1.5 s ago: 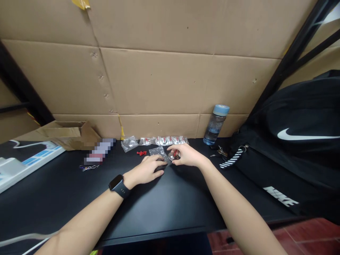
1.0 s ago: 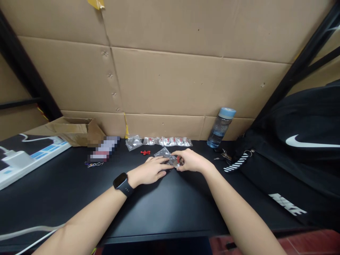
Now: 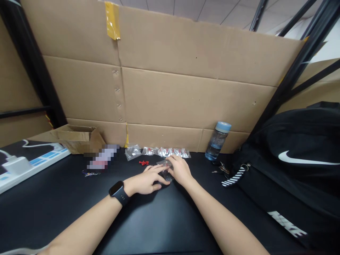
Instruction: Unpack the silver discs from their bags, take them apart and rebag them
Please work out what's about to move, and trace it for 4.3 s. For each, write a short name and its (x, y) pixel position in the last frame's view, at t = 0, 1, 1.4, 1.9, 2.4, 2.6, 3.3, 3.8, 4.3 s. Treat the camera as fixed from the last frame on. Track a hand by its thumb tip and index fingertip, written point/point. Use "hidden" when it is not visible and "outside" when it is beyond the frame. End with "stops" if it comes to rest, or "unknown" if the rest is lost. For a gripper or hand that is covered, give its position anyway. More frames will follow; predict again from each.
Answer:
clear plastic bag: (166, 170) (166, 163) (165, 168) (165, 167) (164, 164) (162, 157) (160, 151) hidden hidden
silver disc with red pin: (167, 167) (166, 163) (167, 168) (166, 167) (164, 164) (162, 156) hidden hidden hidden
clear plastic bag: (133, 152) (133, 152) (133, 152) (133, 152) (133, 152) (133, 152) (135, 150) (152, 154) (163, 165)
left hand: (159, 186)/(170, 185) (160, 166)/(160, 158) (164, 172)/(164, 168) (160, 168)/(163, 165) (158, 165)/(159, 157) (156, 161)/(156, 152) (140, 162)/(137, 158) (153, 158)/(154, 159) (141, 159)/(144, 156)
right hand: (168, 169)/(165, 161) (174, 163)/(173, 169) (174, 170)/(167, 164) (171, 166)/(168, 162) (171, 166)/(168, 157) (168, 163)/(166, 153) (159, 151)/(158, 150) (180, 169)/(179, 160) (183, 170)/(181, 163)

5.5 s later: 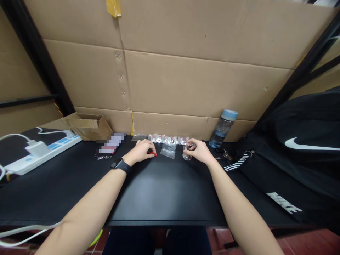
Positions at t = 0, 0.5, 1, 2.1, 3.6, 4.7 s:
silver disc: (188, 148) (187, 148) (180, 148) (171, 150) (171, 153) (167, 175)
small red pin: (155, 154) (156, 154) (161, 147) (169, 149) hidden (169, 172)
left hand: (155, 155)/(155, 153) (154, 155)/(154, 156) (162, 148)/(162, 150) (168, 150)/(169, 150) (171, 158)/(171, 156) (157, 150)/(156, 149)
right hand: (185, 152)/(186, 145) (183, 153)/(184, 146) (178, 155)/(177, 145) (169, 157)/(174, 149) (173, 156)/(172, 160) (187, 161)/(182, 152)

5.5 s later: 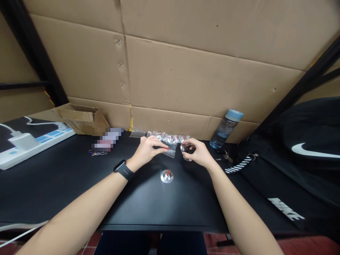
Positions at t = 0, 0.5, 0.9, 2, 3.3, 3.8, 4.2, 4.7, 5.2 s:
silver disc: (167, 176) (167, 176) (167, 176) (167, 176) (169, 172) (174, 167) (173, 150) stops
silver disc: (186, 147) (171, 147) (172, 146) (169, 150) (163, 149) (164, 149) (171, 150) stops
right hand: (184, 153)/(182, 146) (172, 156)/(177, 143) (171, 154)/(179, 141) (175, 152)/(175, 144) (172, 173)/(171, 172) (178, 164)/(178, 165) (176, 150)/(176, 152) (174, 151)/(171, 143) (171, 157)/(171, 145)

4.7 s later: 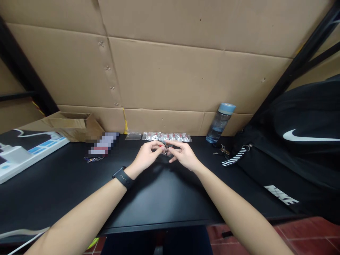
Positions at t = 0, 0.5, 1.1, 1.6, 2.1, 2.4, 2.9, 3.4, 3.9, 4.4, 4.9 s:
clear plastic bag: hidden hidden (168, 151) (167, 154) (168, 155) (168, 157) (169, 160) (169, 159) (168, 150) (168, 145) (167, 154)
silver disc: (167, 149) (168, 149) (180, 155) (180, 158) (175, 153) (169, 151) (168, 153) (168, 152) (168, 150) (169, 148) (167, 154)
silver disc: (165, 150) (166, 150) (179, 155) (179, 159) (174, 154) hidden hidden hidden hidden hidden hidden
left hand: (165, 148)/(165, 149) (165, 149)/(166, 150) (170, 168)/(172, 163) (166, 171)/(174, 167) (166, 174)/(175, 169) (163, 172)/(174, 171) (158, 160)/(163, 157) (161, 160)/(164, 159) (161, 153)/(161, 152) (161, 149)/(159, 143) (161, 157)/(166, 154)
right hand: (169, 149)/(165, 142) (167, 156)/(166, 144) (180, 161)/(175, 154) (177, 167)/(179, 162) (176, 159)/(174, 153) (172, 154)/(172, 149) (180, 152)/(174, 151) (179, 156)/(173, 151) (174, 149)/(174, 151) (175, 146)/(177, 143) (176, 154)/(170, 153)

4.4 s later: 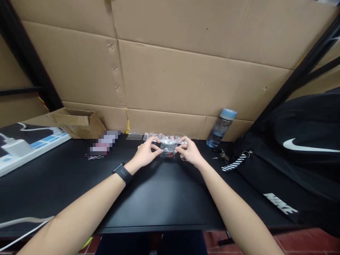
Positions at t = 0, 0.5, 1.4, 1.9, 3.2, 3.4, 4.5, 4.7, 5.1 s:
clear plastic bag: (169, 147) (167, 155) (169, 153) (168, 151) (168, 139) (168, 139) hidden hidden hidden
silver disc: (169, 149) (167, 156) (168, 153) (168, 151) (168, 139) (168, 139) hidden hidden hidden
small red pin: hidden hidden hidden hidden (151, 154) (152, 153) (161, 148) stops
left hand: (161, 151)/(160, 144) (161, 158)/(166, 156) (162, 153)/(163, 153) (163, 150)/(163, 151) (151, 148)/(153, 148) (152, 153)/(152, 152) (161, 148)/(161, 149) stops
right hand: (176, 148)/(178, 145) (176, 156)/(170, 155) (174, 150)/(172, 146) (174, 150)/(173, 145) (178, 149)/(175, 145) (180, 149)/(177, 144) (185, 162)/(181, 152) (185, 162)/(182, 154) (181, 158)/(177, 150)

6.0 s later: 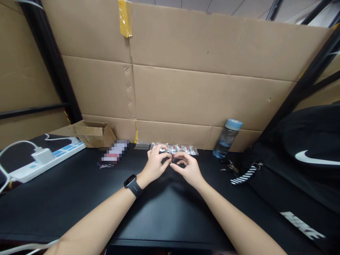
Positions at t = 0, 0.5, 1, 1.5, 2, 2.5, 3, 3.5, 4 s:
silver disc: (172, 159) (173, 161) (173, 158) (173, 161) (174, 164) (173, 164) (170, 164) (178, 174) (178, 174)
small red pin: hidden hidden hidden hidden (170, 166) (173, 165) (175, 163) (179, 171) (179, 172)
left hand: (170, 159)/(171, 159) (171, 160)/(172, 161) (170, 160)/(171, 160) (172, 161)/(172, 162) (173, 171)/(175, 162) (172, 170)/(174, 161) (172, 171)/(173, 160) (156, 165)/(159, 164) (160, 163)/(159, 166)
right hand: (172, 166)/(175, 158) (172, 165)/(176, 162) (175, 162)/(173, 162) (175, 163)/(174, 164) (176, 165)/(175, 166) (177, 165)/(177, 167) (180, 163)/(179, 165) (183, 169)/(181, 168) (192, 173)/(188, 165)

